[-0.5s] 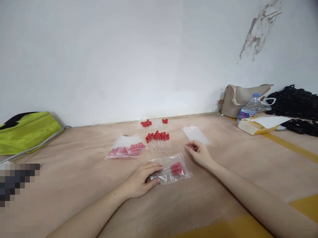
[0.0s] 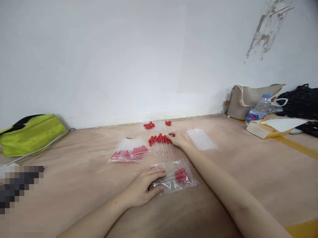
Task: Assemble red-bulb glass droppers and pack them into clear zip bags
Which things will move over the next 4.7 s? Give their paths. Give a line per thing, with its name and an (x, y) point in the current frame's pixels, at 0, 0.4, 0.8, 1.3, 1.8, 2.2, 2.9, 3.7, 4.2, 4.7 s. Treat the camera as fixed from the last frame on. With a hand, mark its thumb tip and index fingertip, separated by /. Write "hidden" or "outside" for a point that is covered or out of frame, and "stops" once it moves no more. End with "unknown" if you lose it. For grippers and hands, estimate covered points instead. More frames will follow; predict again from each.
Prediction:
red-bulb glass dropper: (172, 143) (189, 137) (200, 153) (185, 162) (174, 170) stops
red-bulb glass dropper: hidden (175, 145) (175, 145) (175, 145) (175, 145) (175, 145) (180, 138) (200, 151) (196, 154) (184, 161)
left hand: (163, 188)/(169, 175) (163, 188)/(169, 175) (163, 187)/(168, 174) (162, 187)/(167, 169) (163, 187)/(167, 169) (163, 187)/(169, 172) (163, 187)/(168, 172) (162, 187)/(167, 174) (163, 187)/(167, 173) (162, 187)/(166, 170)
right hand: (167, 136)/(167, 136) (185, 127)/(186, 128) (208, 142)/(211, 143) (193, 153)/(196, 154) (181, 162)/(179, 166) (181, 147)/(183, 146) (178, 138)/(177, 136) (198, 147)/(206, 142) (195, 150)/(201, 146) (191, 154)/(192, 152)

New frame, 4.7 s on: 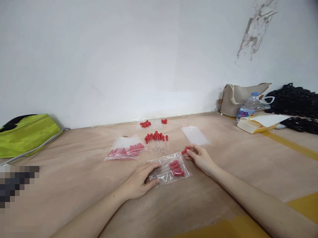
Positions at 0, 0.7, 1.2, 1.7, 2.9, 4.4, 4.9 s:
clear zip bag: (169, 168) (168, 169) (173, 170) (195, 140) (180, 140) stops
clear zip bag: (196, 135) (196, 135) (196, 135) (196, 135) (195, 133) (175, 173) (175, 172)
red-bulb glass dropper: (178, 155) (167, 163) hidden hidden hidden hidden hidden
left hand: (158, 181)/(162, 165) (158, 180)/(163, 164) (158, 183)/(165, 168) (158, 183)/(164, 169) (158, 184)/(164, 174) (162, 204)/(172, 182) (150, 154)/(151, 156)
right hand: (185, 150)/(186, 147) (176, 156)/(175, 158) (181, 160)/(185, 159) (208, 134)/(209, 135) (202, 135)/(205, 134) (184, 193)/(169, 160) (182, 184)/(172, 157)

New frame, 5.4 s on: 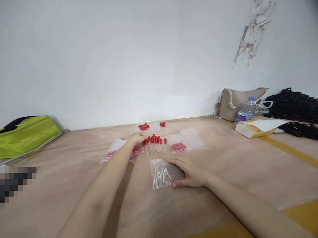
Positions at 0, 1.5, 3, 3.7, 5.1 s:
red-bulb glass dropper: (146, 147) (160, 177) (166, 182) (166, 182) (166, 180)
red-bulb glass dropper: hidden (145, 148) (145, 148) (146, 147) (160, 174)
left hand: (148, 139)/(145, 140) (155, 180)/(156, 174) (144, 157)/(143, 159) (145, 139)/(144, 139) (152, 174)/(156, 170)

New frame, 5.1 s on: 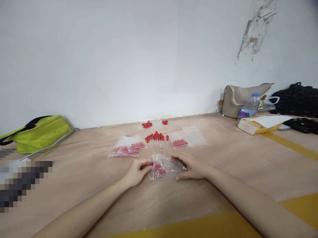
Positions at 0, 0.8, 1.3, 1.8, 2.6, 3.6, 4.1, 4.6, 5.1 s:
red-bulb glass dropper: hidden (148, 143) (148, 143) (141, 135) (135, 158) (163, 164) stops
red-bulb glass dropper: hidden hidden hidden (148, 142) (148, 142) (148, 142) (150, 142) (149, 143) (131, 157)
left hand: (154, 166)/(158, 163) (155, 175)/(159, 169) (147, 137)/(147, 138) (144, 127)/(144, 126) (128, 153)/(127, 153) (153, 165)/(152, 163) (151, 132)/(149, 132) (149, 130)/(147, 129) (123, 150)/(121, 151)

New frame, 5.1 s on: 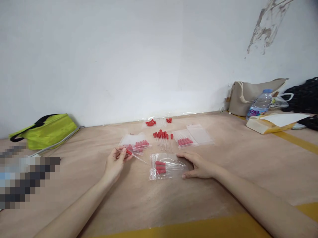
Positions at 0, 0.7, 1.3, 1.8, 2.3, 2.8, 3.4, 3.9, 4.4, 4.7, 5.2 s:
red-bulb glass dropper: (135, 156) (148, 161) (161, 163) (167, 161) (167, 161) (168, 160) (168, 161) (167, 162) (167, 162) (169, 160) hidden
red-bulb glass dropper: hidden hidden hidden hidden (156, 140) (158, 139) (147, 141) (139, 154) (143, 154) (145, 156) (153, 157)
left hand: (127, 148)/(125, 149) (142, 157)/(138, 159) (155, 164)/(150, 158) (159, 163)/(154, 158) (150, 147)/(151, 149) (161, 128)/(159, 127) (145, 126)/(145, 126) (132, 146)/(132, 146) (134, 149)/(133, 149) (134, 155)/(134, 155) (145, 156)/(143, 154)
right hand: (185, 179)/(177, 156) (185, 180)/(176, 156) (185, 180)/(176, 156) (184, 179)/(176, 156) (184, 179)/(176, 158) (184, 178)/(176, 159) (184, 179)/(176, 159) (184, 179)/(176, 159) (184, 178)/(176, 159) (183, 179)/(176, 159) (184, 179)/(175, 162)

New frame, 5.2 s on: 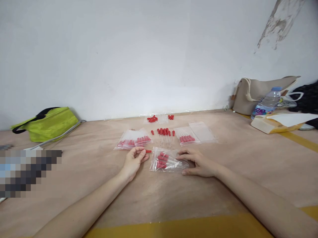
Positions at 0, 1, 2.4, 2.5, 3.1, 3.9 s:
clear zip bag: (171, 161) (171, 161) (172, 161) (172, 161) (168, 159) (168, 154)
red-bulb glass dropper: (154, 153) (157, 154) (168, 153) (168, 153) hidden hidden
left hand: (146, 151)/(144, 149) (150, 153)/(148, 151) (154, 168)/(156, 155) (154, 169)/(156, 156) (157, 159)/(157, 150) (152, 152)/(156, 153)
right hand: (185, 176)/(176, 159) (185, 175)/(177, 156) (186, 164)/(180, 154) (186, 162)/(180, 153) (185, 158)/(182, 149) (178, 156)/(184, 170)

